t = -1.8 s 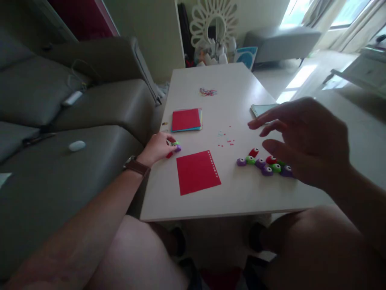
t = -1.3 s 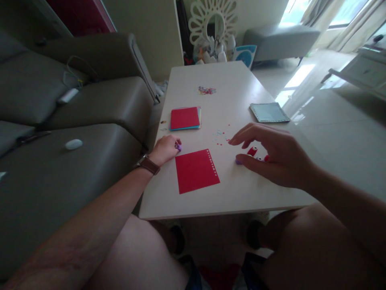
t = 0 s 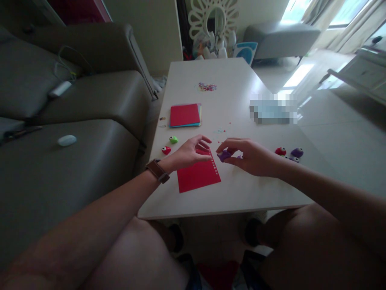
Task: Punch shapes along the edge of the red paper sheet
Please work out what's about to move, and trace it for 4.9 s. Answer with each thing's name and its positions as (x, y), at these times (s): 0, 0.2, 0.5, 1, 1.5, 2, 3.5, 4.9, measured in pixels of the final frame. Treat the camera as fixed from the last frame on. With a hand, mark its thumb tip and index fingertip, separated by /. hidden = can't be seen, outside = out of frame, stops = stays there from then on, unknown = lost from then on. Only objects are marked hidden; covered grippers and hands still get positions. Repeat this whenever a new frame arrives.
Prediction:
purple craft punch: (224, 155) (226, 154) (227, 156) (227, 163) (228, 166) (228, 166) (224, 172) (224, 174)
left hand: (213, 158)/(211, 144) (198, 159)/(198, 148) (196, 161)/(197, 150) (193, 161)/(194, 153) (196, 156)/(199, 148) (197, 155)/(199, 147) (212, 179)/(205, 171) (224, 173)/(209, 169)
right hand: (222, 160)/(217, 157) (225, 157)/(219, 155) (228, 158)/(219, 156) (233, 167)/(225, 167) (231, 171)/(226, 170) (230, 171)/(227, 170) (224, 171)/(224, 173) (226, 173)/(224, 170)

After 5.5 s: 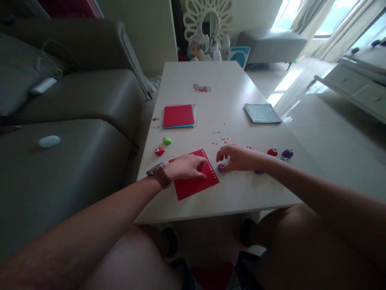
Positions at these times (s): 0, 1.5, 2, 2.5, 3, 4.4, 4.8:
purple craft punch: (223, 167) (245, 141) stops
red craft punch: (159, 151) (159, 151) (159, 151) (159, 151) (159, 151) hidden (198, 155)
right hand: (222, 170)/(219, 165) (230, 150)/(222, 147) (226, 152)/(221, 151) (225, 154)/(222, 154) (225, 155)/(221, 154) (224, 158)/(222, 159) (216, 160)/(211, 155)

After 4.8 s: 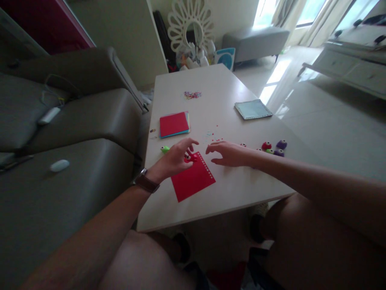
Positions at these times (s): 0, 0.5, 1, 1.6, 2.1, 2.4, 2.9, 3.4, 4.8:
red craft punch: (192, 158) (203, 161) (211, 157) (215, 159) (216, 161) (216, 163) stops
left hand: (193, 161)/(199, 146) (203, 166)/(206, 147) (194, 165)/(192, 153) (191, 169)/(190, 154) (190, 170)/(190, 156) (189, 165)/(193, 156) (187, 161)/(192, 154) stops
right hand: (213, 161)/(207, 157) (205, 167)/(198, 166) (212, 162)/(206, 162) (215, 164)/(211, 165) (220, 165)/(213, 166) (222, 166)/(217, 164) (219, 167)/(217, 164) (217, 169)/(216, 167) (218, 169)/(216, 167)

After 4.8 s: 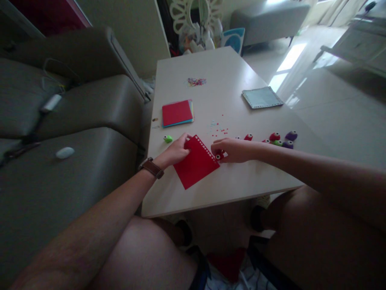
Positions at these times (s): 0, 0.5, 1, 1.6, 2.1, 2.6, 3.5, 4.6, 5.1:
left hand: (189, 151)/(194, 142) (189, 151)/(194, 142) (190, 151)/(194, 141) (190, 152)/(195, 142) (198, 154)/(196, 143) (208, 170)/(200, 162) (208, 169)/(202, 162) (217, 166)/(209, 161) (205, 169)/(201, 160)
right hand: (221, 160)/(220, 158) (222, 160)/(220, 157) (223, 161)/(220, 159) (222, 164)/(219, 164) (218, 162)/(218, 161) (221, 160)/(221, 162) (217, 165)/(217, 166) (220, 163)/(217, 161) (224, 158)/(221, 154)

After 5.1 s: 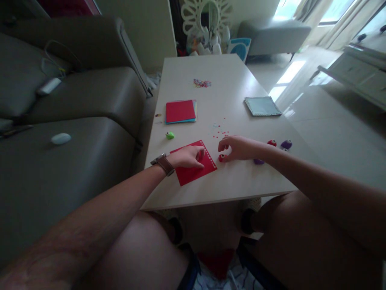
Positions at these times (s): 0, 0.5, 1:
red craft punch: (223, 158) (228, 151) (229, 152)
right hand: (223, 159)/(220, 155) (230, 153)/(226, 153) (229, 155)/(222, 159)

